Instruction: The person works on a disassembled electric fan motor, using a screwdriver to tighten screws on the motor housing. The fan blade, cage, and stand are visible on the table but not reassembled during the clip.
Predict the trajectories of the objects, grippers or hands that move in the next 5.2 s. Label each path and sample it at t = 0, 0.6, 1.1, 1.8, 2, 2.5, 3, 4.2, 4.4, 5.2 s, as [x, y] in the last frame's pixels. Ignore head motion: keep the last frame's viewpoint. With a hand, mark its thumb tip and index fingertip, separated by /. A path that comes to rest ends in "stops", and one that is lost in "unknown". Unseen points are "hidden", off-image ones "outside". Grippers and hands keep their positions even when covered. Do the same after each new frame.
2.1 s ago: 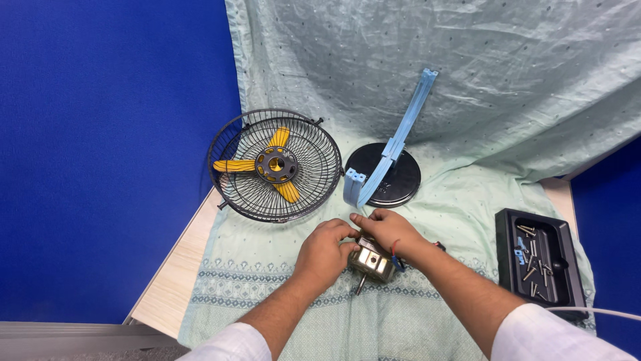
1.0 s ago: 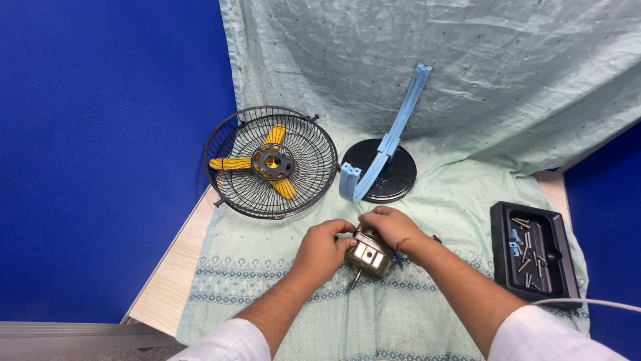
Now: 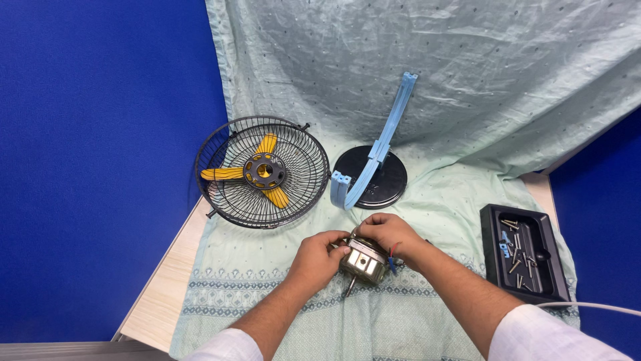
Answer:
metal fan motor: [365, 260] [367, 263] [368, 264] [368, 265] [367, 264] [371, 266] [370, 265] [383, 238] [371, 238] [368, 254]
left hand: [347, 249]/[348, 236] [350, 252]/[350, 240] [350, 255]/[348, 253] [349, 257]/[347, 254] [349, 255]/[348, 252] [354, 257]/[350, 254] [353, 257]/[350, 253] [383, 267]/[364, 222] [374, 265]/[357, 212] [363, 263]/[361, 246]
right hand: [359, 230]/[359, 234] [357, 231]/[355, 236] [358, 228]/[355, 236] [357, 238]/[358, 239] [348, 239]/[361, 239] [358, 237]/[359, 239] [356, 237]/[359, 240] [400, 253]/[385, 216] [387, 264]/[375, 220] [372, 281]/[378, 231]

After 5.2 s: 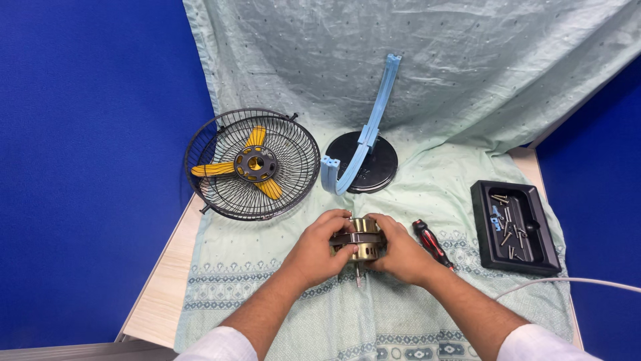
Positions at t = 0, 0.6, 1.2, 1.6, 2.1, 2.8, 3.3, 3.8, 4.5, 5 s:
long metal bolt: hidden hidden hidden hidden hidden [383, 244] [363, 247] [362, 248] [360, 243] [359, 238]
right hand: [365, 266]/[368, 217] [518, 224]/[515, 221] [506, 228]/[513, 225] [515, 218]/[518, 215] [508, 225]/[521, 222] [395, 245]/[388, 238] [373, 256]/[368, 249] [374, 261]/[370, 255] [371, 261]/[367, 257] [367, 253]/[364, 229]

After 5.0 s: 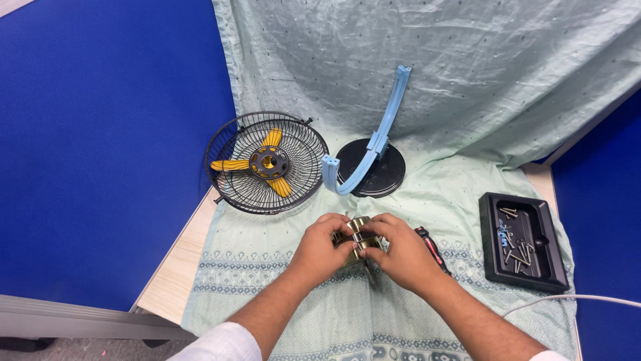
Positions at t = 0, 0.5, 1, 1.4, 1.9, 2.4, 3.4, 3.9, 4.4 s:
small metal nut: hidden hidden hidden hidden hidden hidden hidden [384, 239] [362, 224]
right hand: [364, 253]/[363, 230] [360, 250]/[361, 231] [359, 245]/[362, 238] [365, 243]/[363, 236] [425, 230]/[423, 225] [545, 256]/[545, 252] [487, 219]/[492, 222] [387, 231]/[387, 232] [369, 223]/[364, 223]

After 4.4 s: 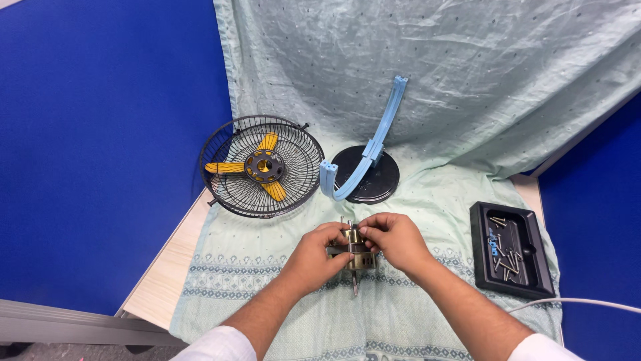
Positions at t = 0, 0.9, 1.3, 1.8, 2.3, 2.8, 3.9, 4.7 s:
right hand: [364, 229]/[359, 228] [352, 236]/[353, 234] stops

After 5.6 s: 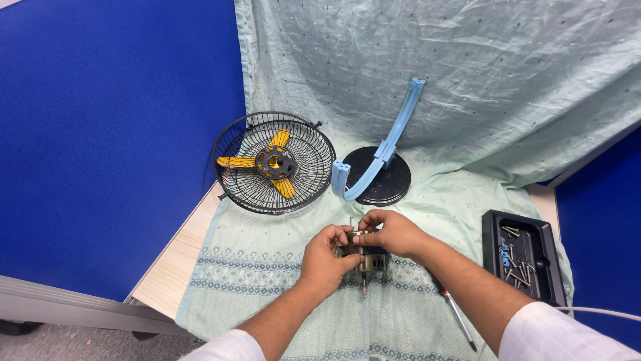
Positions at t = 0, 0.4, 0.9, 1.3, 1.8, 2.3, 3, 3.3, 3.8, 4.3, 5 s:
right hand: [355, 241]/[361, 233] [356, 234]/[363, 235] [356, 235]/[361, 234] [352, 234]/[362, 235] [356, 232]/[360, 234] [351, 238]/[366, 235] [362, 235]/[361, 234] [358, 234]/[362, 232] [361, 229]/[362, 233] [352, 241]/[368, 235] [356, 238]/[361, 234]

